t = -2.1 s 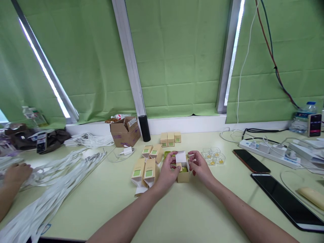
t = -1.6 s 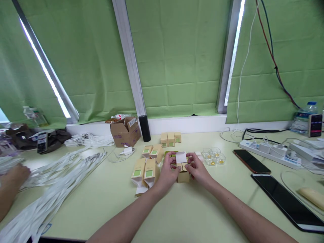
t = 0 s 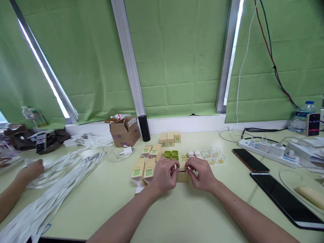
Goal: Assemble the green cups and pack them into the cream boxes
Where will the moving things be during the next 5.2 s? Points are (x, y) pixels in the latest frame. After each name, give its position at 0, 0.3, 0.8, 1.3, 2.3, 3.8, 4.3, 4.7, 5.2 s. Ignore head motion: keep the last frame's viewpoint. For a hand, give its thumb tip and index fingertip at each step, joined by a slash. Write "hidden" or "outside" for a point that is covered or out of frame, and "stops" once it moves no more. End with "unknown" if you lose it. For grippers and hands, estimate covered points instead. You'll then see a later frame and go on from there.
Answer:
small cream cardboard box: (183, 175) (183, 174) (183, 173) (182, 172) (183, 168) (183, 165) (183, 144) (181, 143) (180, 141)
left hand: (177, 172)/(180, 171) (177, 173)/(180, 174) (174, 175)/(178, 176) (172, 169)/(179, 160) (172, 167)/(176, 167) (175, 164)/(177, 169) (177, 165)/(178, 170) stops
right hand: (189, 171)/(187, 172) (189, 172)/(187, 173) (188, 173)/(189, 176) (190, 174)/(185, 169) (194, 165)/(187, 158) (189, 165)/(185, 158) (187, 144)/(185, 139) (186, 145)/(185, 142) (186, 148)/(181, 145)

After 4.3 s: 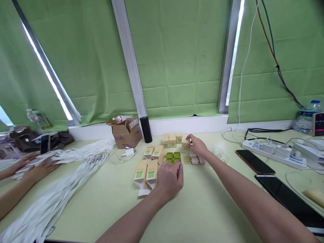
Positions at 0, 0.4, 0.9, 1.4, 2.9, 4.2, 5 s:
small cream cardboard box: (186, 145) (184, 144) (183, 142) stops
green square plastic cup: (177, 160) (177, 160) (177, 160) (177, 160) (178, 158) (188, 163) (186, 160)
left hand: (180, 167)/(181, 172) (181, 167)/(182, 172) (181, 167)/(182, 173) (182, 167)/(182, 174) (172, 166)/(176, 169) (182, 169)/(187, 161) (182, 157)/(183, 166)
right hand: (190, 145)/(187, 140) (189, 146)/(187, 143) (189, 149)/(184, 146) (187, 149)/(182, 146) (191, 172)/(191, 173) (192, 169)/(188, 158) (187, 168)/(189, 157)

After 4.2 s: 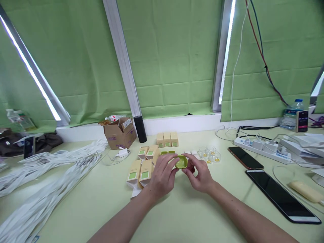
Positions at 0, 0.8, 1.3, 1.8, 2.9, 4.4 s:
green square plastic cup: (181, 162) (179, 159) (180, 160) (173, 155) (170, 154) (177, 160)
small gold metal fitting: (180, 161) (180, 161) (180, 161) (180, 161) (182, 161) (184, 156)
left hand: (174, 168)/(180, 160) (175, 157)/(176, 166) (178, 167)/(175, 150) (175, 161)/(172, 150) (167, 157)/(170, 154) (180, 169)/(173, 156)
right hand: (185, 168)/(181, 157) (181, 167)/(182, 156) (183, 166)/(181, 156) (189, 159)/(185, 156) (189, 167)/(182, 165) (186, 156)/(187, 155)

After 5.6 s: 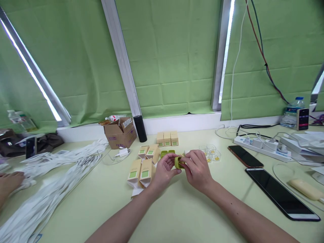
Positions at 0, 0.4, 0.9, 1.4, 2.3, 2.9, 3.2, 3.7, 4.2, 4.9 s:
small gold metal fitting: (181, 162) (181, 163) hidden hidden (175, 159) (175, 159) (175, 159) (175, 159) (174, 159) (179, 160)
left hand: (183, 171)/(177, 157) (184, 172)/(177, 158) (184, 174)/(178, 159) (181, 168)/(175, 155) (177, 160)/(176, 162) (177, 160)/(176, 163) (176, 160)/(175, 163) (176, 159)/(174, 163) (174, 158)/(173, 162) (177, 166)/(178, 154)
right hand: (186, 162)/(181, 162) (185, 162)/(180, 164) (185, 163)/(181, 166) (186, 164)/(178, 160) (183, 165)/(179, 155) stops

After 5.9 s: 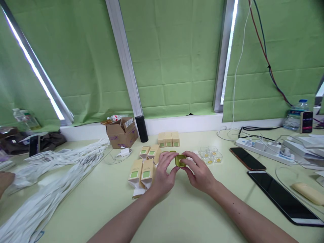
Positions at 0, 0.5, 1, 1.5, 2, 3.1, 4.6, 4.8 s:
green square plastic cup: (181, 161) (180, 161) (180, 160) (178, 161) (180, 162) (174, 154) stops
small gold metal fitting: hidden hidden (180, 161) (177, 165) (180, 160) (174, 154) stops
left hand: (177, 166)/(179, 155) (178, 166)/(179, 155) (178, 165)/(178, 154) (174, 158)/(174, 163) (174, 158)/(176, 166) (174, 157)/(173, 150) stops
right hand: (186, 166)/(179, 162) (187, 166)/(179, 164) (186, 166)/(181, 155) (185, 167)/(180, 155) (183, 166)/(181, 157) (201, 150)/(197, 148) (191, 156)/(189, 151) (189, 160)/(188, 153)

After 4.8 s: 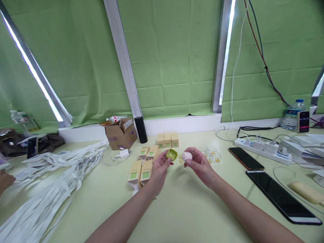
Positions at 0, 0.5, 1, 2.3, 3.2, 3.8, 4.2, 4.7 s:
green square plastic cup: (172, 155) (173, 157) (175, 158) (177, 160) (176, 162) (176, 161) (172, 157) (176, 162)
small gold metal fitting: (172, 155) (171, 157) (169, 159) (172, 162) hidden hidden hidden hidden
white rounded insert: (187, 157) (183, 158) (182, 159) (182, 161) (181, 162) (180, 162) (176, 159) (181, 163)
left hand: (172, 158)/(171, 151) (173, 158)/(174, 154) (176, 157)/(174, 153) (182, 165)/(176, 157) (179, 167)/(176, 153) (178, 168)/(176, 152) (176, 160)/(173, 152) (180, 163)/(184, 162)
right hand: (187, 160)/(187, 154) (182, 162)/(182, 152) (182, 159)/(181, 155) (182, 160)/(180, 157) (180, 161)/(178, 159) (180, 162)/(179, 160) (180, 164)/(180, 156) (182, 167)/(177, 158)

